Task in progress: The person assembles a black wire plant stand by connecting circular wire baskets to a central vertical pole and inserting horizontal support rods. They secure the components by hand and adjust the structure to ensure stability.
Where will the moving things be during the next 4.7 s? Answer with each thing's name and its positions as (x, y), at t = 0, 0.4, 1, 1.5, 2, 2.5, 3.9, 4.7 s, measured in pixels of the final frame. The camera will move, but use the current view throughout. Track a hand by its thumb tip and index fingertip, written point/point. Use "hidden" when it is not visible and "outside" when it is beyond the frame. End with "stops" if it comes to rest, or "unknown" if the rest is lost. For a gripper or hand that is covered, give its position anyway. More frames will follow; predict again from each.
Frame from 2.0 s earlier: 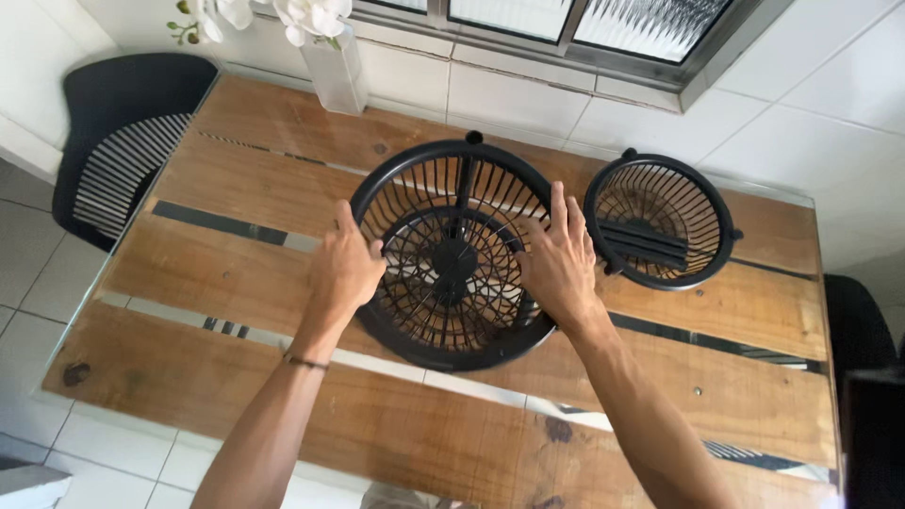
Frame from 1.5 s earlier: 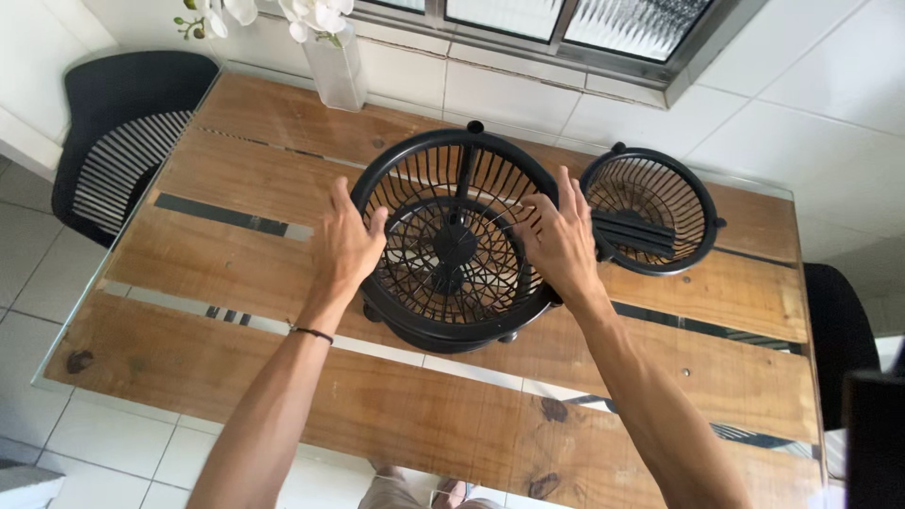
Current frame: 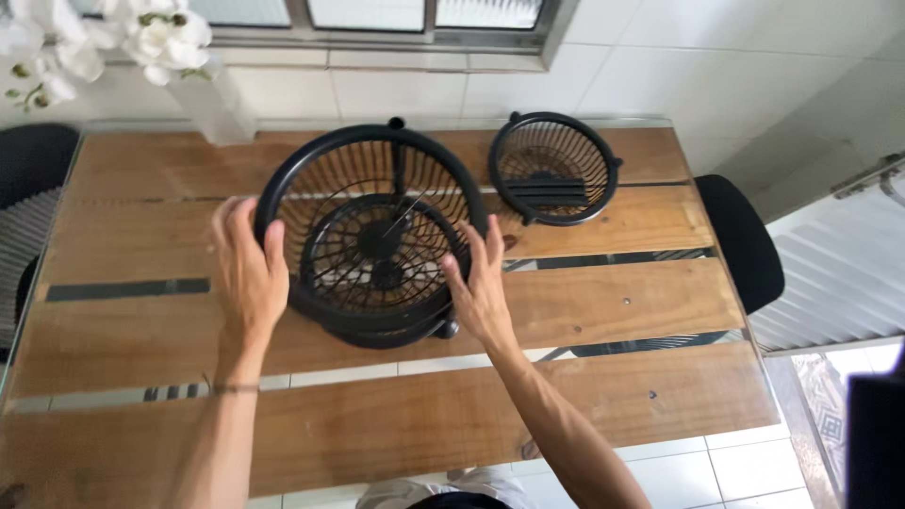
black two-tier basket stand: (376, 243) (387, 243) (387, 243) (387, 243) (387, 243) (387, 243) (390, 236) (296, 287)
black support tube: (544, 182) (544, 182) (544, 182) (550, 186) (543, 160) (315, 239) (190, 175) (490, 263)
left hand: (282, 217)/(256, 195) (569, 303)/(563, 266) (555, 256)/(545, 225) (557, 255)/(543, 225) (567, 328)/(581, 308) (305, 261)/(274, 229) (307, 249)/(314, 250) (418, 312)/(373, 259)
right hand: (448, 257)/(465, 223) (572, 245)/(565, 231) (561, 201)/(551, 185) (556, 197)/(549, 182) (552, 190)/(547, 162) (356, 244)/(327, 213) (259, 155)/(231, 93) (506, 292)/(495, 258)

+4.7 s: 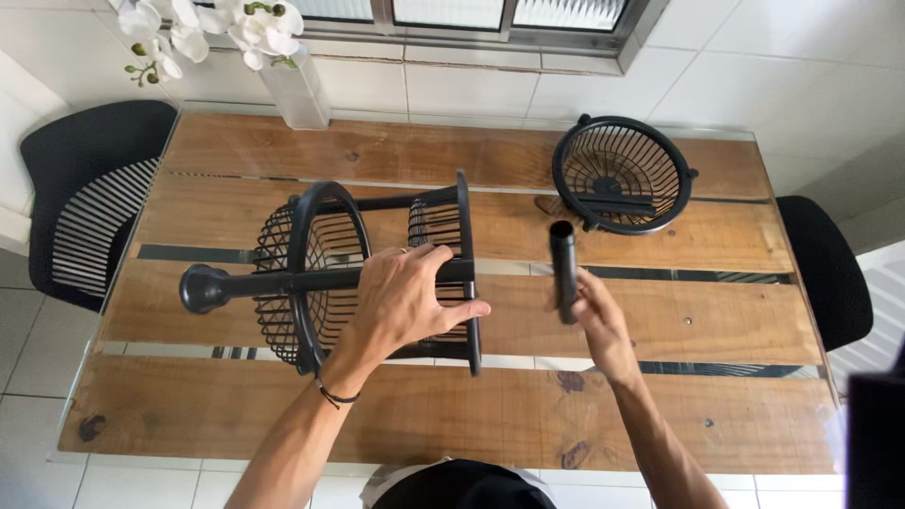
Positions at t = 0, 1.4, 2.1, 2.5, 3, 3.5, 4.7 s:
black two-tier basket stand: (371, 276) (394, 280) (393, 281) (390, 281) (388, 280) (379, 279) (375, 243)
black support tube: (564, 271) (581, 295) (567, 280) (567, 280) (560, 283) (549, 279) (544, 169)
left hand: (489, 313)/(448, 257) (500, 320)/(463, 275) (499, 320)/(462, 273) (473, 295)/(463, 271) (476, 294)/(464, 269) (467, 291)/(455, 266) (465, 293)/(459, 257)
right hand: (572, 301)/(563, 266) (542, 310)/(490, 278) (539, 297)/(524, 265) (531, 290)/(544, 270) (519, 291)/(543, 280) (506, 290)/(525, 271) (463, 316)/(469, 287)

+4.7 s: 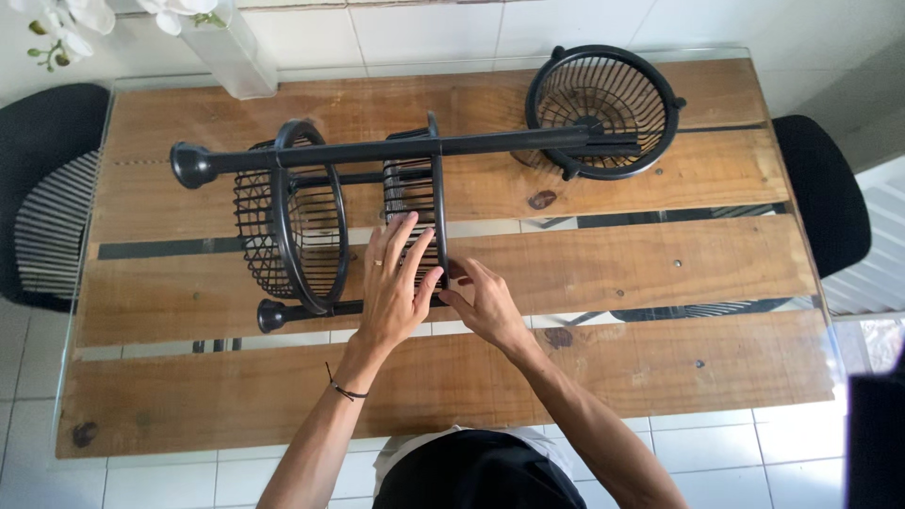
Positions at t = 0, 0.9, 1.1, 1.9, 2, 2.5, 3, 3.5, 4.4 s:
black two-tier basket stand: (346, 219) (344, 214) (344, 214) (344, 214) (344, 214) (344, 214) (344, 214) (356, 198) (342, 188)
black support tube: (515, 140) (515, 140) (515, 140) (515, 140) (515, 140) (515, 140) (515, 140) (515, 140) (498, 93)
black support tube: (601, 140) (601, 140) (601, 140) (585, 158) (585, 158) (591, 149) (592, 199) (480, 246) (511, 271)
left hand: (441, 268)/(430, 230) (580, 235)/(587, 196) (598, 202)/(599, 162) (563, 176)/(569, 154) (562, 168)/(570, 152) (565, 154)/(575, 138) (567, 217)/(567, 183) (445, 300)/(426, 282) (421, 274)/(420, 251)
right hand: (444, 291)/(448, 259) (561, 268)/(565, 241) (606, 220)/(611, 196) (599, 173)/(592, 147) (599, 174)/(593, 153) (616, 167)/(606, 143) (611, 213)/(607, 187) (481, 268)/(481, 249) (526, 289)/(517, 257)

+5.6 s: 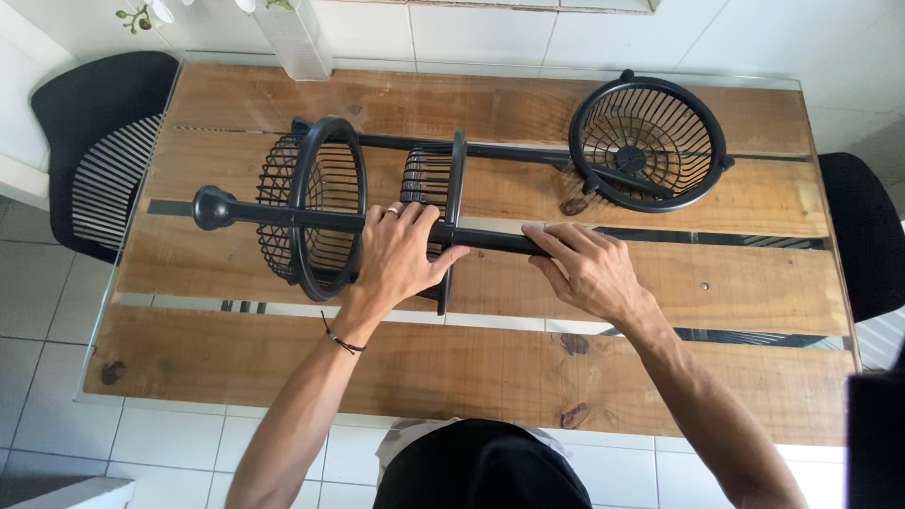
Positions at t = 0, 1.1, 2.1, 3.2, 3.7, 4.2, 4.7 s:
black two-tier basket stand: (365, 212) (365, 214) (363, 209) (367, 235) (363, 214) (335, 225) (332, 223)
black support tube: (518, 153) (516, 149) (509, 137) (504, 214) (499, 238) (484, 299) (480, 299)
black support tube: (526, 245) (525, 239) (519, 234) (534, 187) (543, 143) (488, 158) (483, 160)
left hand: (469, 252)/(434, 218) (469, 249)/(436, 220) (465, 241)/(440, 219) (424, 310)/(400, 265) (384, 312)/(412, 298) (380, 241)/(397, 208) (380, 236)/(380, 184)
right hand: (534, 260)/(529, 229) (529, 252)/(523, 221) (508, 238)/(532, 231) (518, 180)/(525, 177) (521, 126)/(536, 139) (427, 289)/(431, 260) (419, 302)/(423, 268)

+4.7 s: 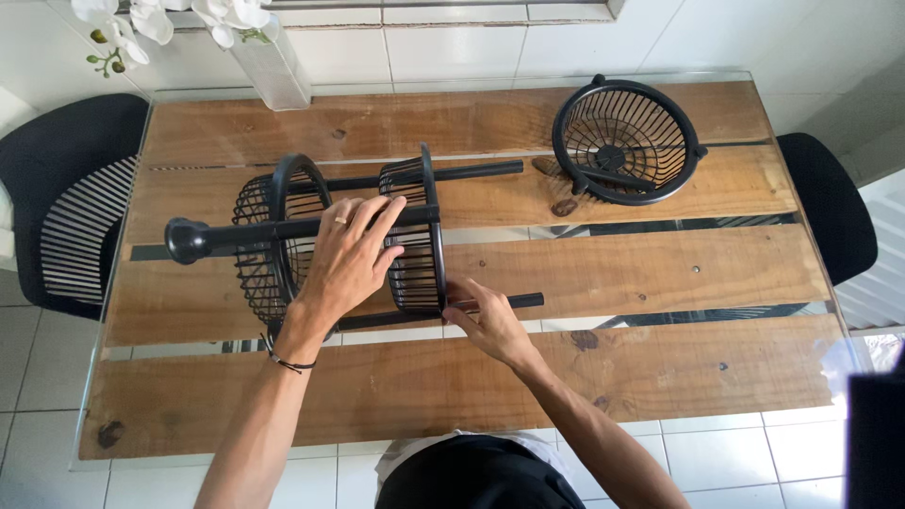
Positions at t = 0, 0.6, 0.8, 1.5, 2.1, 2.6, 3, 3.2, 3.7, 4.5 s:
black support tube: (615, 180) (615, 180) (615, 180) (615, 180) (614, 167) (605, 162) (562, 167) (505, 194) (474, 221) (503, 249)
left hand: (401, 251)/(400, 199) (411, 255)/(398, 202) (414, 256)/(402, 203) (594, 265)/(599, 214) (600, 202)/(588, 171) (591, 193)/(585, 157) (526, 176)/(519, 133) (469, 175)/(428, 126) (436, 226)/(413, 181) (459, 257)/(411, 238)
right hand: (444, 312)/(444, 278) (439, 320)/(445, 282) (440, 317)/(446, 284) (576, 281)/(581, 249) (633, 186)/(631, 169) (618, 181)/(616, 163) (571, 184)/(569, 160) (513, 209)/(511, 186) (494, 244)/(486, 217) (521, 264)/(503, 234)

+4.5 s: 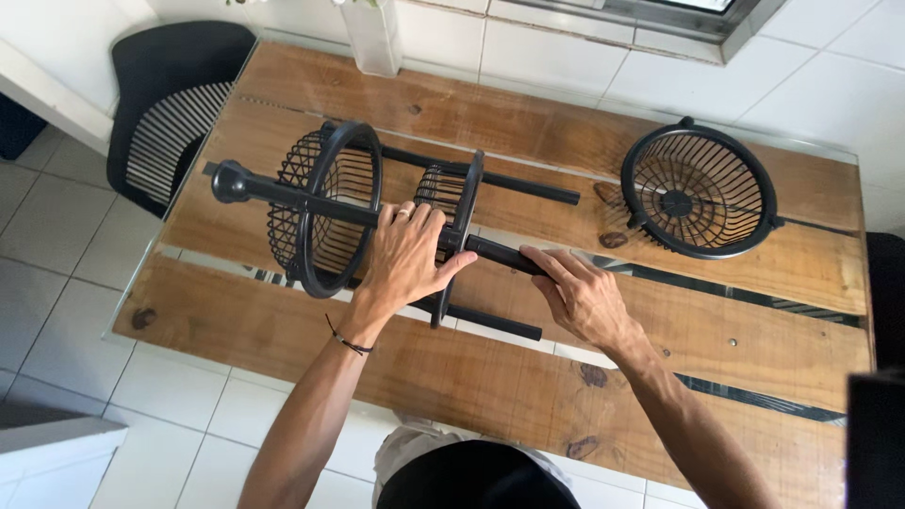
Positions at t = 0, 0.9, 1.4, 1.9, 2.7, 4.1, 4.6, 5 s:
round black basket: (697, 191) (697, 191) (697, 191) (697, 191) (697, 191) (697, 191) (701, 188) (701, 219)
black support tube: (492, 321) (508, 312) (504, 303) (514, 302) (514, 290) (493, 305) stops
black support tube: (530, 188) (550, 177) (546, 171) (546, 167) (540, 155) (527, 172) (527, 166) (534, 168)
black support tube: (520, 262) (535, 265) (548, 268) (538, 257) (552, 249) (514, 257) (522, 241) (535, 240)
left hand: (476, 256)/(437, 225) (489, 272)/(466, 227) (483, 271)/(454, 257) (490, 260)/(456, 256) (491, 253)/(464, 234) (470, 258)/(462, 199) (504, 273)/(508, 207) (533, 278)/(546, 213)
right hand: (535, 281)/(525, 247) (536, 276)/(537, 255) (528, 275)/(550, 265) (518, 259)/(545, 263) (517, 310)/(507, 316) (619, 303)/(622, 296) (665, 251)/(669, 226) (681, 289)/(692, 269)

